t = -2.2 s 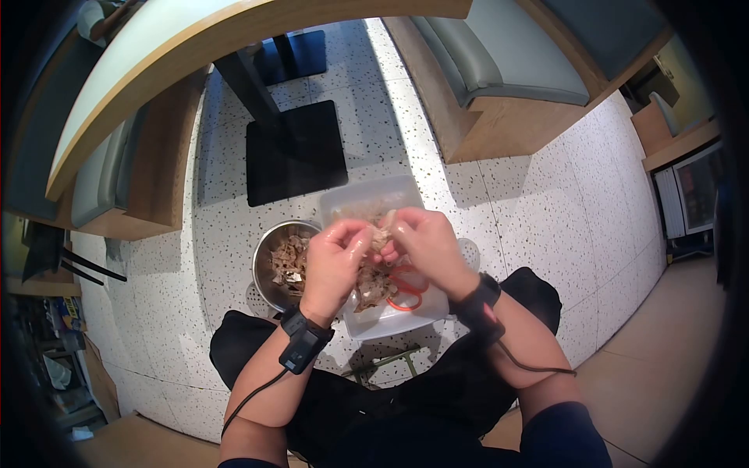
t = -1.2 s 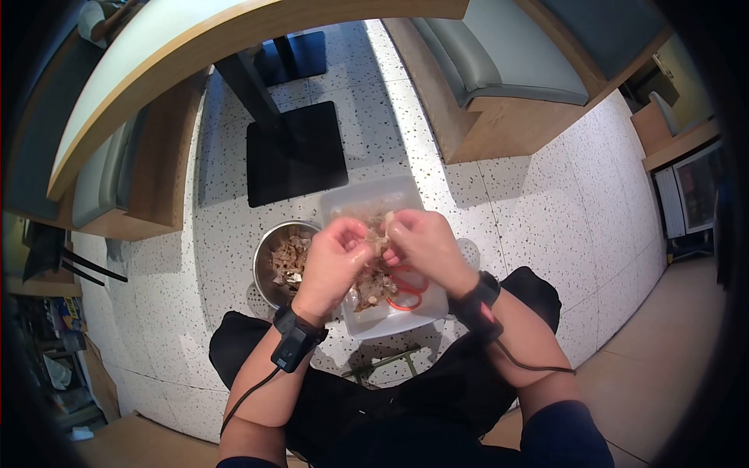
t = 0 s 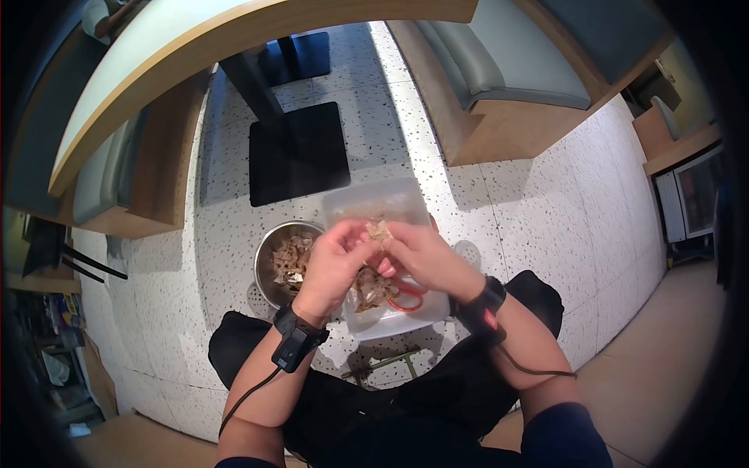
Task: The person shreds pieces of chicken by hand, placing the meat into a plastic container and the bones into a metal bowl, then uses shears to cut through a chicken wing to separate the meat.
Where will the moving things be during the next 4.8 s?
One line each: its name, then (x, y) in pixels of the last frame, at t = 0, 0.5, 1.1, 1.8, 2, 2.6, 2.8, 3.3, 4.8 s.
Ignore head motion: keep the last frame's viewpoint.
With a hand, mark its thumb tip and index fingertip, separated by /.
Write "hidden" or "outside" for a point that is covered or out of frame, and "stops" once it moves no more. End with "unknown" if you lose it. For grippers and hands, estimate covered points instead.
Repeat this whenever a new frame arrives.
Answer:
small piece of chicken meat: (377, 232) (369, 238) (381, 246) (375, 244) (380, 249) (373, 234) (377, 234) (371, 235) (366, 235)
right hand: (386, 239)/(376, 247) (384, 243)/(380, 235) (388, 236)/(384, 246) (384, 238)/(379, 226) (388, 231)/(384, 223) (377, 242)/(380, 223) (380, 242)/(383, 225) (396, 228)/(394, 216) (381, 241)/(375, 238)

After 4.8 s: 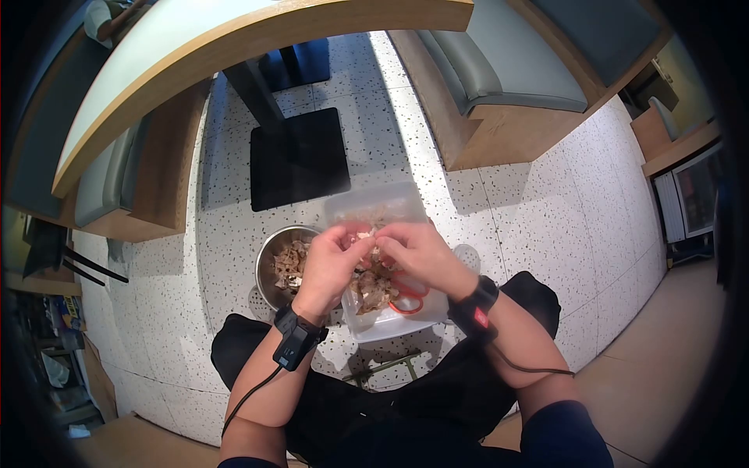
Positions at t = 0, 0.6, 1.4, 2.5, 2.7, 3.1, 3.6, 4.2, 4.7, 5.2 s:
cooked chicken wing: (373, 294) (373, 294) (373, 294) (373, 294) (373, 294) (372, 292) (379, 290) (322, 255) (203, 280) (177, 288)
left hand: (372, 241)/(371, 231) (364, 237)/(365, 242) (377, 247)/(374, 245) (363, 241)/(363, 235) (364, 247)/(367, 235) (354, 246)/(353, 231) (347, 252)/(345, 239) (317, 256)/(327, 241) (207, 284)/(206, 262) (185, 292)/(180, 270)
right hand: (381, 242)/(375, 240) (389, 247)/(382, 235) (384, 244)/(376, 235) (402, 237)/(399, 228) (405, 242)/(394, 235) (385, 285)/(387, 278) (395, 285)/(400, 279) (345, 269)/(348, 260) (245, 264)/(247, 266) (257, 278)/(262, 261)

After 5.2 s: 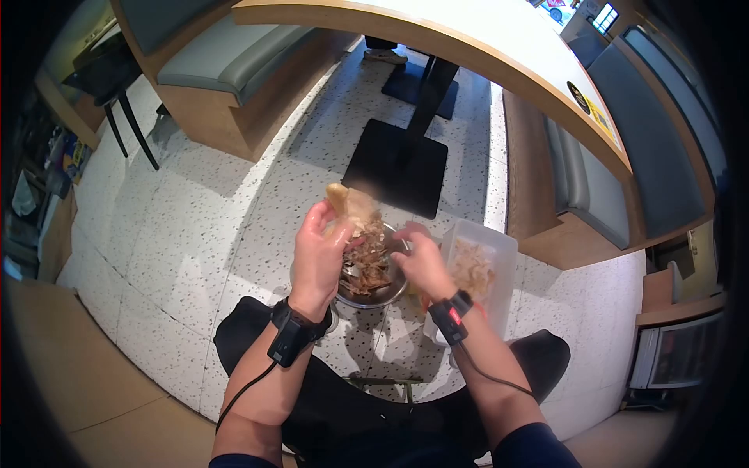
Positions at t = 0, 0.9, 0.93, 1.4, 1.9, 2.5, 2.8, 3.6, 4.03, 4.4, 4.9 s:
cooked chicken wing: (355, 213) (370, 227) (369, 227) (367, 222) (348, 221) (371, 228) (380, 225) (402, 227) (409, 237) (409, 244) (429, 251)
left hand: (350, 222)/(341, 198) (366, 236)/(351, 209) (365, 234)/(350, 208) (365, 233)/(349, 206) (354, 229)/(343, 204) (360, 217)/(357, 207) (361, 217)/(366, 206) (385, 241)/(387, 227) (399, 255)/(404, 239) (410, 271)/(411, 248) (422, 273)/(419, 272)
right hand: (392, 249)/(397, 237) (399, 233)/(396, 237) (400, 232)/(398, 236) (390, 230)/(388, 220) (413, 228)/(411, 229) (398, 234)/(397, 211) (406, 227)/(397, 216) (418, 230)/(417, 220) (422, 245)/(425, 230) (416, 269)/(417, 249) (411, 257)/(414, 247)

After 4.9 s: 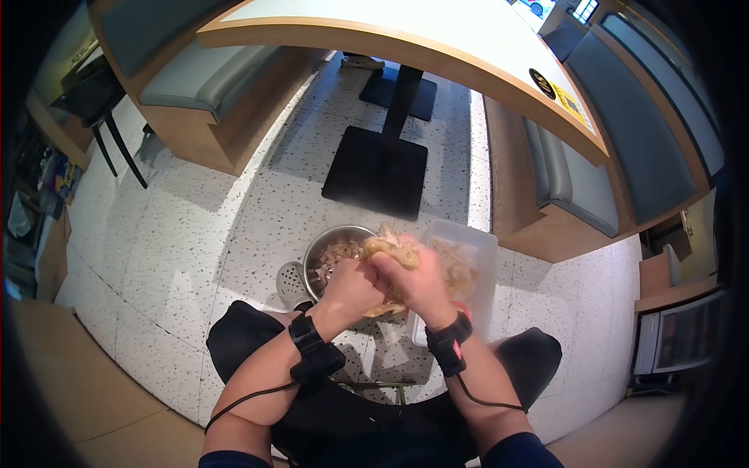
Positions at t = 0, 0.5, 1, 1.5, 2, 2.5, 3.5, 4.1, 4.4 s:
cooked chicken wing: (389, 252) (380, 265) (376, 283) (417, 287) (452, 283) (434, 271) (441, 257) (446, 260) (447, 261)
left hand: (391, 274)/(389, 273) (393, 281)/(387, 258) (397, 273)/(382, 266) (431, 271)/(411, 270) (462, 273)/(448, 272) (436, 260)/(426, 258) (432, 275)/(417, 284) (431, 280)/(420, 283) (435, 279)/(436, 270)
right hand: (372, 258)/(378, 249) (375, 291)/(385, 242) (406, 285)/(403, 267) (450, 296)/(449, 280) (479, 280)/(483, 269) (446, 292)/(460, 241) (454, 258)/(459, 252) (466, 252)/(462, 251) (465, 253)/(462, 253)

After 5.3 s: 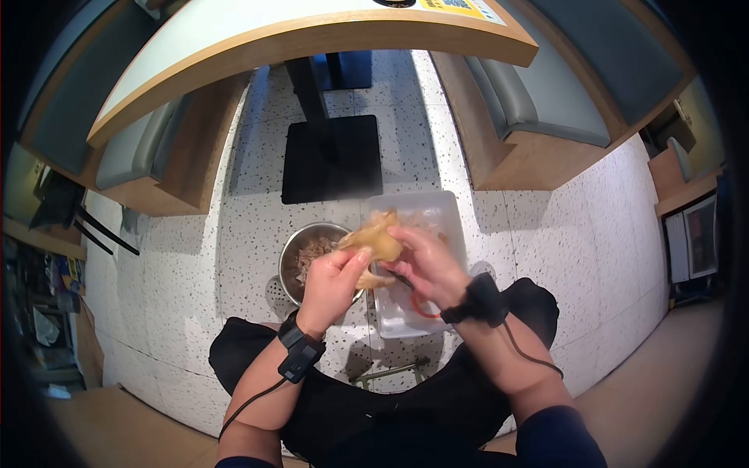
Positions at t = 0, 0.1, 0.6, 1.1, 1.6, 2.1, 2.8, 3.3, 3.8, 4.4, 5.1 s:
cooked chicken wing: (373, 243) (368, 239) (344, 238) (349, 237) (347, 232) (335, 222) (352, 216) (362, 220) (359, 223) (371, 220) (366, 221)
orange-handled kitchen shears: (413, 291) (413, 291) (415, 287) (413, 282) (429, 277) (426, 259) (397, 259) (411, 268) (405, 265) (407, 262) (417, 276)
left hand: (366, 256)/(372, 258) (363, 249)/(371, 253) (337, 244)/(347, 247) (341, 243)/(350, 246) (341, 242)/(351, 245) (331, 244)/(349, 244) (358, 240)/(367, 239) (359, 230)/(372, 242) (354, 231)/(369, 244) (370, 237)/(373, 258) (358, 240)/(370, 252)
right hand: (393, 228)/(382, 232) (388, 228)/(379, 231) (428, 298)/(435, 297) (422, 295)/(433, 287) (434, 299)/(442, 296) (406, 289)/(434, 273) (388, 281)/(415, 263) (404, 287)/(432, 286) (398, 285)/(422, 267) (401, 277)/(427, 274) (411, 280)/(440, 313)

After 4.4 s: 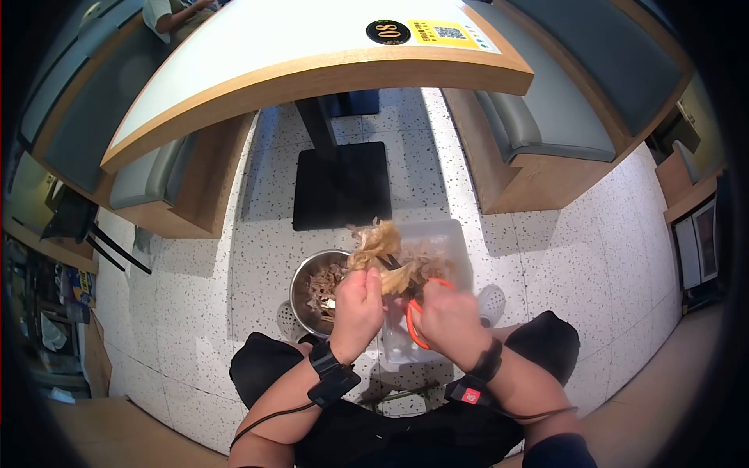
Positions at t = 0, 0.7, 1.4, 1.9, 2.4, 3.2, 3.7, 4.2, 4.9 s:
cooked chicken wing: (377, 253) (371, 255) (384, 256) (380, 253) (363, 250) (344, 240) (358, 247) (359, 251) (380, 274)
orange-handled kitchen shears: (412, 292) (420, 306) (415, 296) (417, 288) (420, 302) (414, 280) (414, 285) (420, 297) (427, 276)
left hand: (376, 269)/(379, 289) (364, 273)/(376, 284) (381, 273)/(385, 292) (376, 269)/(385, 284) (350, 271)/(363, 276) (340, 260)/(364, 265) (354, 264)/(376, 266) (347, 267)/(363, 266) (370, 295)/(365, 292)
right hand: (407, 307)/(431, 303) (414, 310)/(443, 342) (405, 306)/(430, 308) (406, 299)/(436, 303) (422, 295)/(444, 332) (396, 299)/(429, 286) (395, 301)/(427, 295) (407, 307)/(436, 328) (403, 287)/(422, 294)

